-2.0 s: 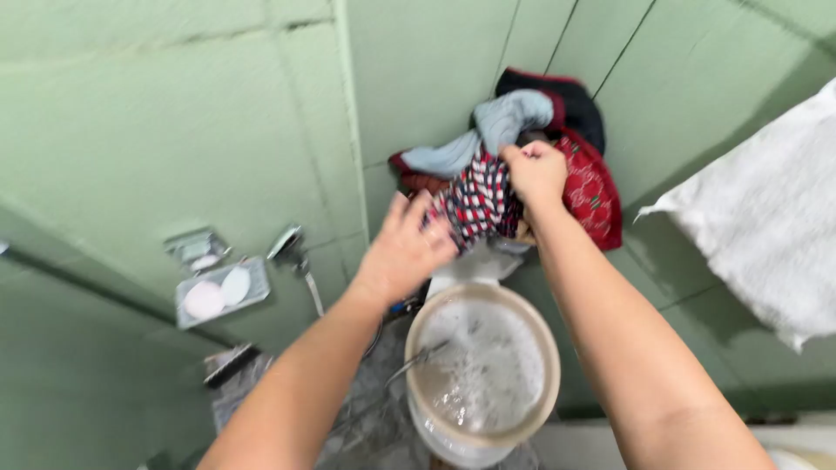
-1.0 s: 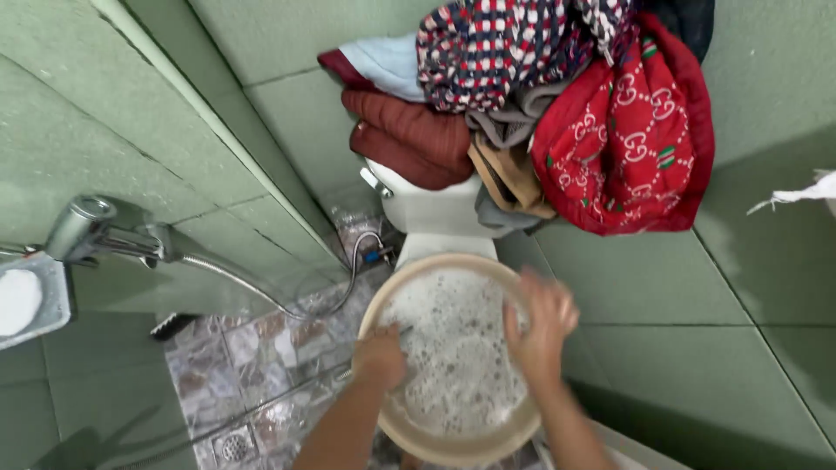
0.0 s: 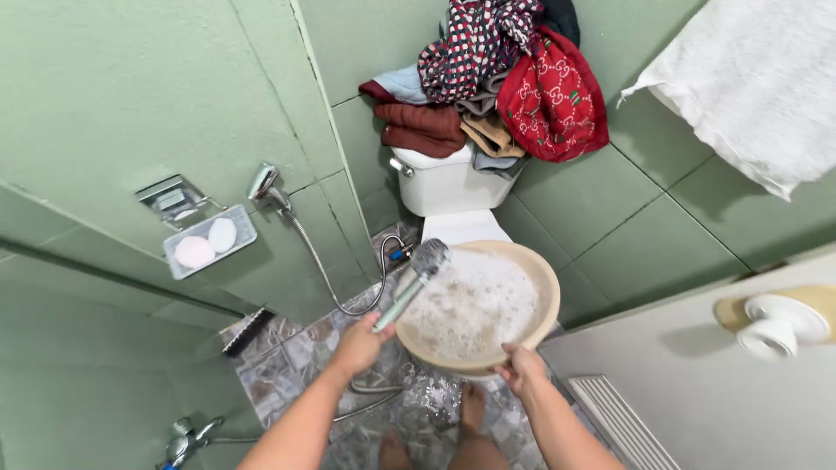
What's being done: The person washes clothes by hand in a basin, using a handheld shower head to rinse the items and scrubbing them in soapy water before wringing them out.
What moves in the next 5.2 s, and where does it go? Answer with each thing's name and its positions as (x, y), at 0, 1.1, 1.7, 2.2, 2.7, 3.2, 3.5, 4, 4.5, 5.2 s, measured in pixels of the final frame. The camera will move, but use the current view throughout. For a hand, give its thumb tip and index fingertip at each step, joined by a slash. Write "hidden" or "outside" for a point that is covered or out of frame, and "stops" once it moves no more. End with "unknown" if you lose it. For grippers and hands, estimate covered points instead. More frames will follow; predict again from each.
beige plastic basin: (477, 307) (454, 267) (428, 258) (478, 255) (481, 292) stops
chrome handheld shower head: (414, 281) (399, 309) (348, 345) (343, 334) (301, 323) (280, 384) (279, 390) (268, 368) (320, 295) (365, 286)
left hand: (392, 328)/(387, 320) (384, 360)/(369, 349) (349, 399)/(338, 388) (345, 401)/(338, 386) (317, 387)/(316, 377) (204, 430)/(201, 426) (206, 420)/(206, 422) (251, 351)/(259, 349) (324, 333)/(322, 316) (382, 333)/(379, 318)
right hand: (505, 347)/(501, 350) (488, 275)/(490, 272) (491, 269)/(495, 267) (528, 285)/(528, 287) (317, 354)/(316, 347) (306, 409)/(299, 392) (303, 417)/(296, 399) (283, 405)/(280, 382) (311, 352)/(313, 331) (355, 251)/(351, 245)

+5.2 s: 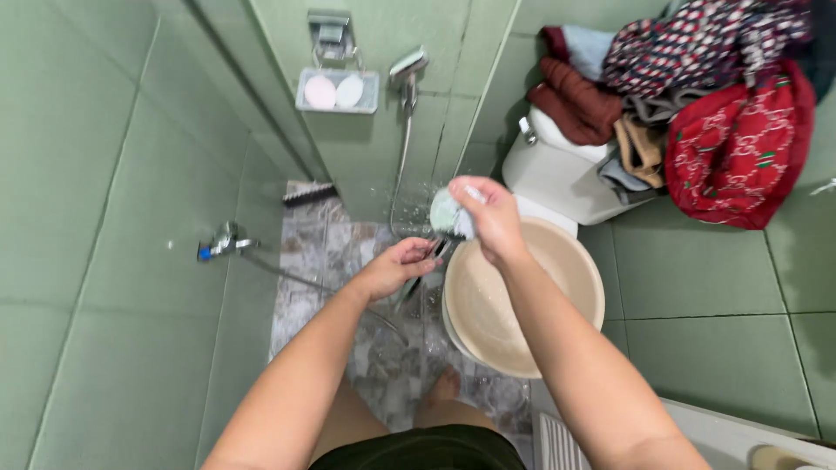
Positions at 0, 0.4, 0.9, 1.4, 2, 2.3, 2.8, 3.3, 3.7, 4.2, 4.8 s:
chrome handheld shower head: (445, 225) (551, 224) (517, 255) (508, 246) (470, 248) (483, 244) (493, 239) (500, 258) (509, 241) (493, 246) (498, 207)
left hand: (429, 274)/(432, 261) (384, 298)/(389, 291) (444, 282)/(436, 239) (492, 272)/(490, 251) (460, 275)/(450, 260) (484, 270)/(473, 256) (495, 266)/(480, 246) (483, 273)/(473, 263) (490, 273)/(480, 255) (478, 274)/(468, 247) (481, 242)/(484, 231)
right hand: (460, 188)/(458, 182) (610, 186)/(593, 193) (577, 233)/(556, 234) (527, 227)/(518, 225) (488, 217)/(481, 226) (494, 203)/(491, 196) (502, 209)/(489, 208) (475, 225)/(480, 224) (509, 198)/(498, 206) (508, 199)/(496, 201) (490, 201)/(514, 188)

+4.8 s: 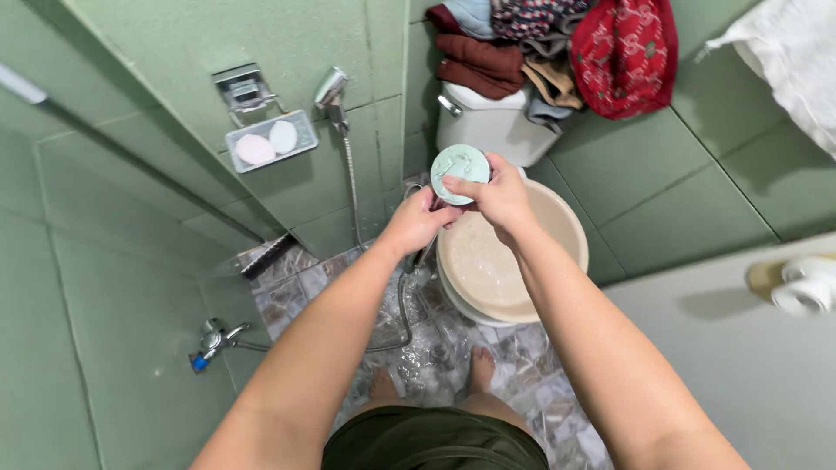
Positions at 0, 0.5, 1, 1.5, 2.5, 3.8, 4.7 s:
beige plastic basin: (507, 255) (507, 255) (489, 267) (526, 228) (545, 234) (511, 248) (513, 228)
chrome handheld shower head: (456, 179) (497, 224) (485, 232) (610, 163) (562, 180) (512, 227) (463, 252)
left hand: (453, 217)/(452, 207) (466, 278)/(455, 265) (443, 287)/(437, 269) (540, 205)/(532, 187) (496, 225)/(489, 207) (459, 251)/(472, 227) (436, 261)/(431, 242)
right hand: (447, 176)/(462, 157) (540, 234)/(527, 234) (504, 335)/(503, 334) (536, 288)/(522, 285) (542, 321)/(531, 311) (535, 316)/(532, 319) (482, 279)/(483, 252)

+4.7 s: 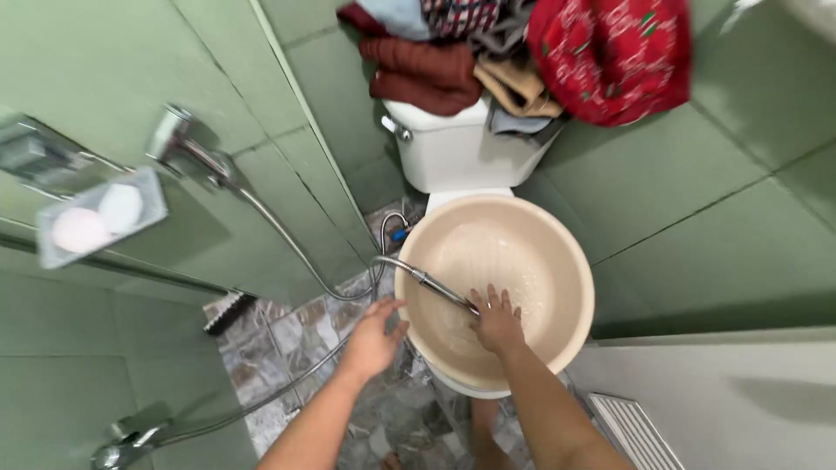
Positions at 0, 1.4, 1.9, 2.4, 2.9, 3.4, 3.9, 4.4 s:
chrome handheld shower head: (451, 294) (494, 236) (475, 248) (476, 260) (487, 246) (456, 236) stops
red, white and navy woven cloth: (460, 14) outside outside (662, 83) (657, 148) (514, 252) (508, 251) (498, 250)
left hand: (405, 323)/(399, 298) (404, 232)/(411, 226) (397, 237)/(403, 231) (389, 247)/(388, 243) (407, 238)/(404, 231) (401, 238)/(399, 230) stops
right hand: (475, 325)/(474, 292) outside outside outside (770, 93)/(728, 79) (525, 249)/(540, 216) (545, 229)/(557, 222) (488, 239)/(521, 222)

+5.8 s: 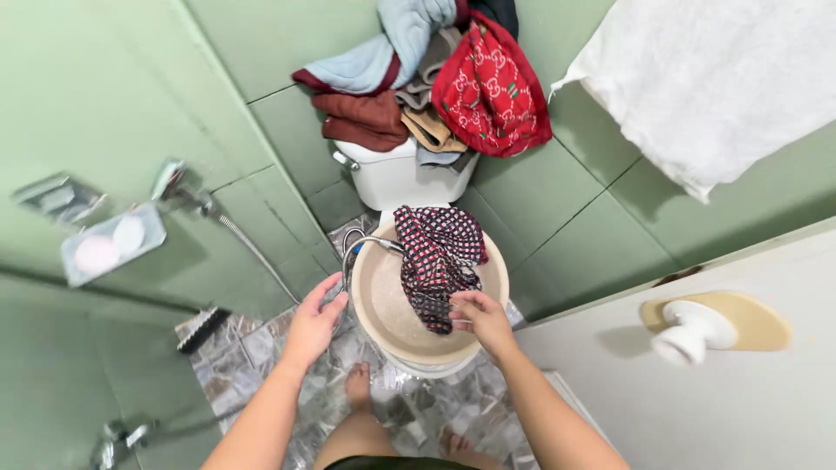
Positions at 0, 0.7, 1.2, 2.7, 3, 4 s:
chrome bidet sprayer: (178, 187) (178, 187) (178, 187) (160, 181) (149, 150) (354, 327)
left hand: (345, 300)/(341, 280) outside/(221, 435) outside (129, 267)/(148, 254) (153, 231)/(153, 209) (344, 330)/(357, 322)
right hand: (460, 303)/(455, 300) (466, 345)/(458, 340) (291, 348)/(287, 342) (179, 210)/(200, 189) (169, 182)/(194, 167) (396, 380)/(403, 376)

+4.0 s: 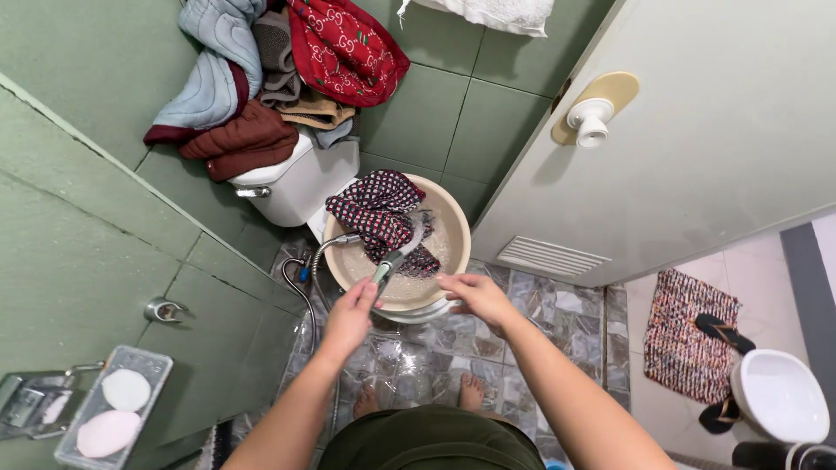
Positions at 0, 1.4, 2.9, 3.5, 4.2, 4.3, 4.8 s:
chrome bidet sprayer: (385, 270) (344, 303) (287, 335) (276, 322) (291, 311) (295, 312) (332, 318)
left hand: (373, 288)/(376, 280) (329, 324)/(332, 312) (281, 354)/(284, 342) (266, 341)/(272, 329) (278, 329)/(284, 316) (281, 330)/(286, 317) (320, 339)/(320, 326)
right hand: (441, 285)/(440, 287) (437, 262)/(428, 256) (425, 264)/(414, 261) (450, 278)/(443, 270) (454, 279)/(446, 271) (453, 274)/(444, 266) (487, 254)/(477, 245)

